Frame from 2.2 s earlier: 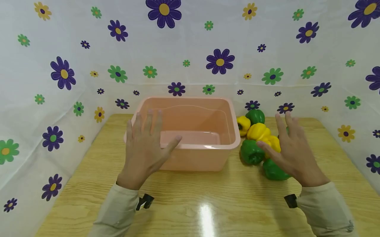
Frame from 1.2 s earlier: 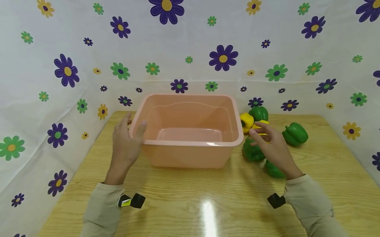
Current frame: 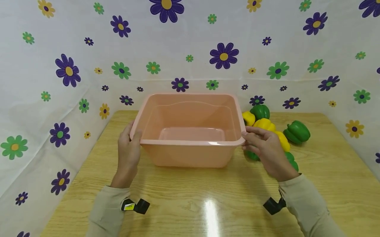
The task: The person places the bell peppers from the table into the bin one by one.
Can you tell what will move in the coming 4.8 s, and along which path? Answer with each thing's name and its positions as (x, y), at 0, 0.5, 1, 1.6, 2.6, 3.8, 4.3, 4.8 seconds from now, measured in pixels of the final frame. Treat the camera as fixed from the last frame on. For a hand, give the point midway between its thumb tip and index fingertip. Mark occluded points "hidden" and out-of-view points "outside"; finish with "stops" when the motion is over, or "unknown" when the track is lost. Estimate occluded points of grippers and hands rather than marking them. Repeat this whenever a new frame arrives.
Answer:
left hand: (135, 123) (140, 125) (148, 122) (171, 128) (172, 131) stops

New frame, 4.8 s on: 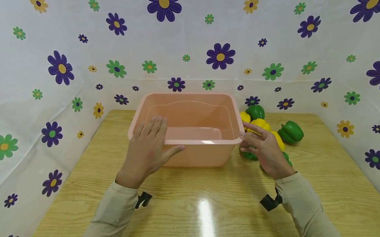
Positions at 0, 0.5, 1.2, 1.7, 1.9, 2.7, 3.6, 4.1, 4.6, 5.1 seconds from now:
right hand: (233, 127) (237, 124) (256, 121) (264, 127) (265, 130) (265, 143) (264, 155) stops

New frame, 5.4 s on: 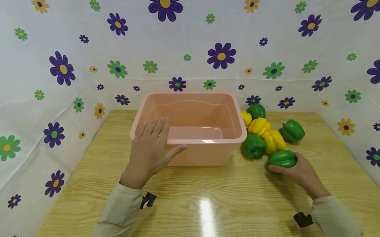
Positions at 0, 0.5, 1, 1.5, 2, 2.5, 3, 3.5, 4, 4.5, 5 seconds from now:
green bell pepper: (282, 161) (286, 156) (285, 145) (281, 134) (273, 124) (265, 115) (255, 110) (249, 108) (241, 109) (236, 111) (232, 112)
right hand: (270, 156) (271, 152) (270, 141) (264, 133) (256, 123) (249, 114) (242, 109) (235, 107) (228, 109) (223, 111) (220, 113)

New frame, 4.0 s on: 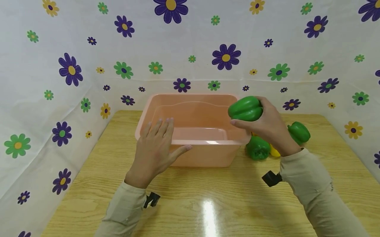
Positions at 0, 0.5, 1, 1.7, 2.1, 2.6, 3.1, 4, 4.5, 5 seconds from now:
green bell pepper: (246, 110) (240, 112) (237, 113) (229, 115) (225, 116) (222, 118) (218, 120) (217, 121) (215, 123) (176, 135)
right hand: (232, 110) (227, 112) (224, 113) (218, 115) (213, 118) (210, 119) (207, 120) stops

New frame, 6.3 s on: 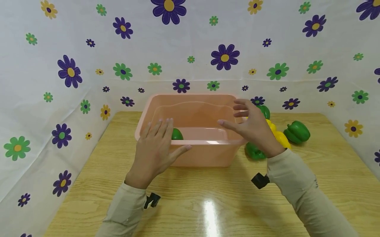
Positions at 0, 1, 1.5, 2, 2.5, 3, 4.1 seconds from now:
right hand: (219, 112) (237, 109) (244, 114) (248, 118) (248, 123) (247, 128) (246, 133)

